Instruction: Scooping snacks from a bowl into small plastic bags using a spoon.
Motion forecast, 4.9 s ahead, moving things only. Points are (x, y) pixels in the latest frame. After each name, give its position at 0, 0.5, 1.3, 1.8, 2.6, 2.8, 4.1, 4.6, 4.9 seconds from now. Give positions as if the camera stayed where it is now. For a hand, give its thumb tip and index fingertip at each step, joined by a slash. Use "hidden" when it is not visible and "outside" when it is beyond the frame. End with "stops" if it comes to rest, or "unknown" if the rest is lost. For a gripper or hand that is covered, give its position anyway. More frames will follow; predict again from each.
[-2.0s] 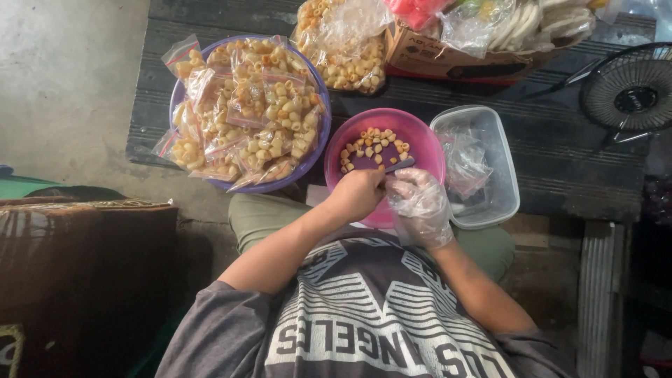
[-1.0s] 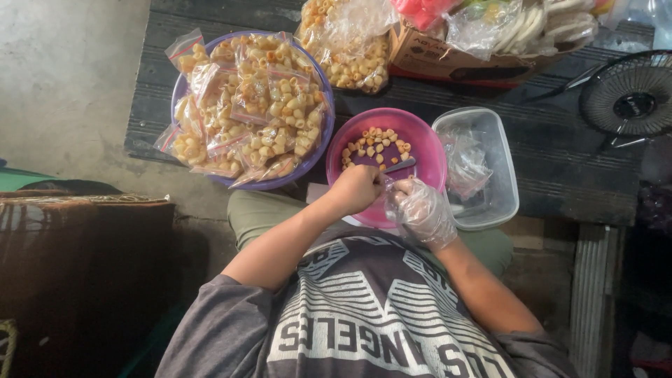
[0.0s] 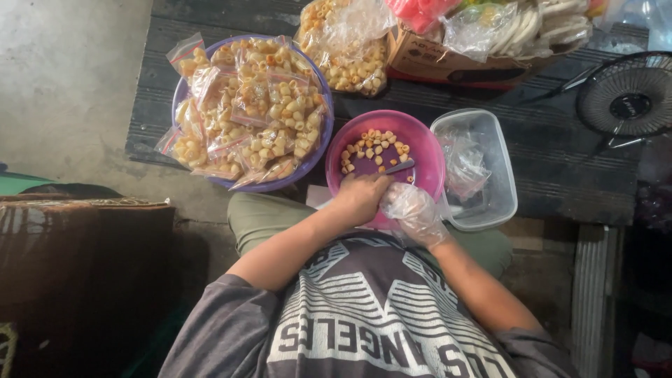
metal spoon: (394, 169) (394, 169) (394, 169) (388, 172) (386, 182) (394, 183) (402, 159) (395, 158) (397, 157)
small clear zip bag: (384, 197) (380, 200) (381, 197) (360, 176) (353, 184) stops
left hand: (376, 198)/(386, 187) (377, 195)/(380, 194) (379, 197)/(383, 186) (374, 189)/(362, 163) (370, 198)/(358, 171) stops
right hand: (387, 206)/(382, 196) (385, 212)/(376, 209) (373, 225)/(386, 206) (400, 180)/(390, 169) (393, 162)/(391, 175) (404, 177)/(402, 182) (417, 152)/(414, 151) (410, 157)/(410, 159) (416, 158)/(413, 158)

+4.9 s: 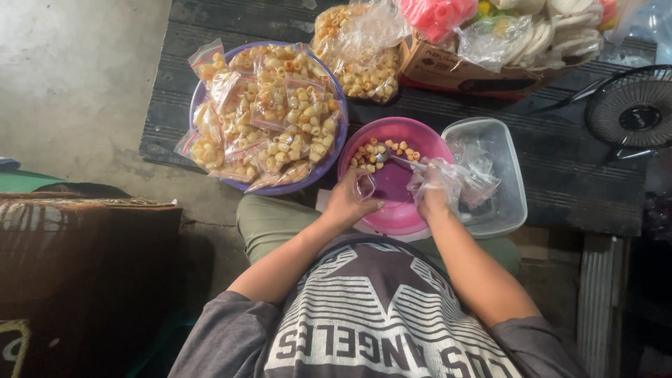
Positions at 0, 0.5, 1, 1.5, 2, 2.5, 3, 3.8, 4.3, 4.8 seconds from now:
metal spoon: (406, 162) (418, 163) (412, 180) (398, 192) (399, 167) (408, 166) (433, 174) (438, 183) (433, 169) (415, 161)
small clear zip bag: (365, 187) (371, 182) (381, 180) (359, 174) (361, 181) (364, 178) (382, 176) (373, 177) (368, 180) (366, 183)
left hand: (383, 203)/(368, 172) (385, 197)/(371, 167) (394, 194)/(381, 166) (376, 179)/(358, 159) (381, 192)/(362, 168) (382, 189)/(363, 164) (393, 191)/(381, 162) (388, 189)/(373, 163) (383, 192)/(370, 166) (382, 196)/(368, 169)
right hand: (427, 163)/(424, 163) (462, 166)/(449, 165) (485, 185)/(485, 187) (417, 173)/(418, 175) (417, 165)/(421, 170) (439, 166)/(432, 168) (494, 167)/(477, 168) (446, 173)/(453, 175) (451, 171)/(456, 164) (432, 161)/(434, 168)

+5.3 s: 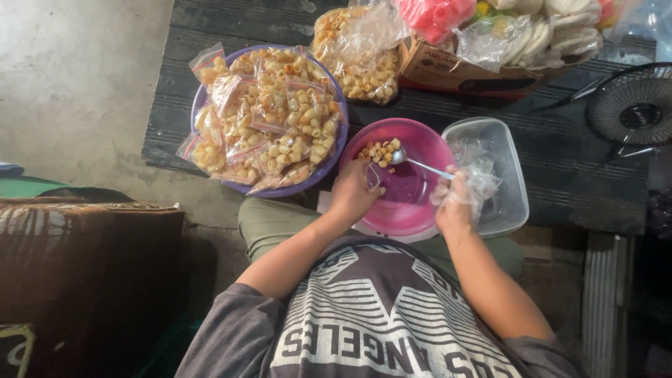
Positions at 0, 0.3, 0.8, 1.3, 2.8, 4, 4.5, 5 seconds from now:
metal spoon: (423, 166) (439, 174) (424, 179) (437, 171) (413, 169) (414, 181) (389, 178) (391, 167)
small clear zip bag: (373, 177) (381, 176) (385, 178) (371, 175) (356, 179) (360, 177) (343, 193) (343, 190)
left hand: (384, 191)/(369, 166) (387, 188)/(376, 161) (394, 192)/(385, 162) (384, 178)/(372, 153) (375, 190)/(358, 161) (372, 175)/(365, 156) (354, 199)/(350, 173) (361, 198)/(346, 170)
right hand: (458, 171)/(451, 171) (486, 175)/(475, 176) (456, 183)/(449, 180) (468, 178)/(464, 174) (463, 164)/(448, 165) (448, 157)/(437, 169) (405, 163)/(404, 170) (420, 164)/(418, 164)

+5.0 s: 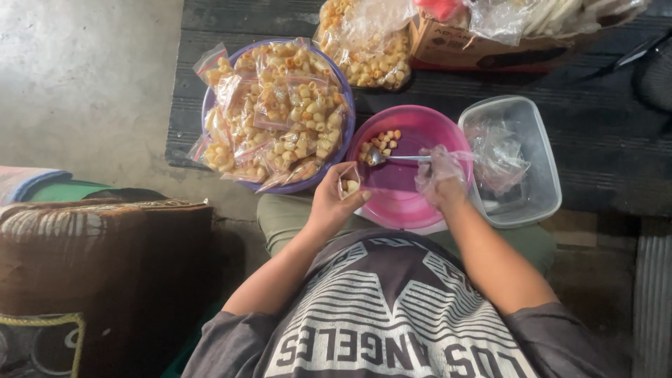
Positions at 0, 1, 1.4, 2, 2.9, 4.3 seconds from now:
metal spoon: (402, 158) (436, 164) (452, 155) (407, 169) (418, 165) (418, 165)
small clear zip bag: (350, 185) (399, 174) (384, 168) (369, 175) (393, 177) (392, 176)
left hand: (368, 193)/(353, 164) (406, 183)/(395, 151) (392, 165)/(389, 143) (373, 174)/(376, 150) (403, 190)/(403, 159) (375, 165)/(370, 170)
right hand: (435, 152)/(432, 153) (484, 135)/(467, 146) (488, 145)/(483, 143) (429, 145)/(426, 150) (443, 170)/(437, 139) (472, 184)/(452, 161)

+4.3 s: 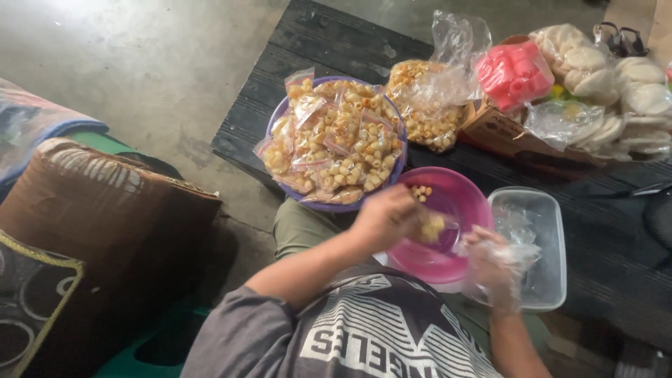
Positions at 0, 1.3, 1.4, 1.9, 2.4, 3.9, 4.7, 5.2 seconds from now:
small clear zip bag: (430, 226) (326, 104) (350, 105) stops
small clear zip bag: hidden hidden hidden hidden (519, 265) (431, 226) (427, 229) (425, 230)
left hand: (421, 212)/(414, 215) (334, 103)/(326, 96) (358, 111)/(356, 100) (439, 246)/(444, 239) (463, 250)/(469, 221) (431, 235)/(427, 232) (434, 239)/(435, 241) (435, 240)/(436, 244)
right hand: (493, 256)/(479, 230) (541, 250)/(550, 251) (542, 246)/(555, 246) (525, 236)/(534, 247) (537, 251)/(537, 258) (435, 243)/(441, 238) (428, 239)/(432, 236) (426, 239)/(428, 236)

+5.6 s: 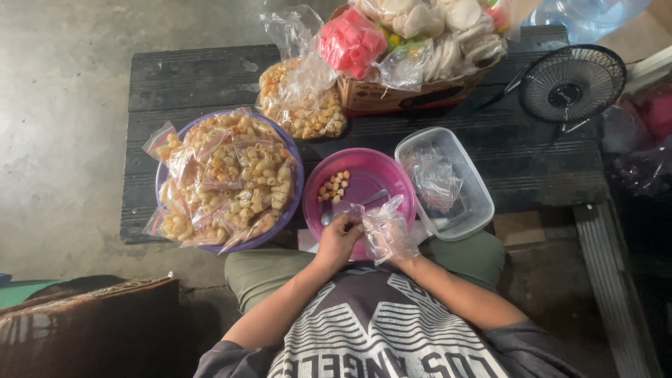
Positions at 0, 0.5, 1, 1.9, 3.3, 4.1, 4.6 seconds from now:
small clear zip bag: (354, 217) (353, 219) (351, 211) (346, 200) (366, 209) (357, 211) (356, 213)
left hand: (362, 228)/(361, 224) (360, 227)/(361, 225) (361, 228)/(362, 225) (331, 211)/(331, 206) (360, 217)/(361, 214) stops
right hand: (360, 225)/(363, 223) (368, 221)/(361, 222) (377, 214)/(372, 216) (390, 195)/(391, 190) (356, 219)/(365, 220) (358, 216)/(361, 210) (364, 219)/(368, 216)

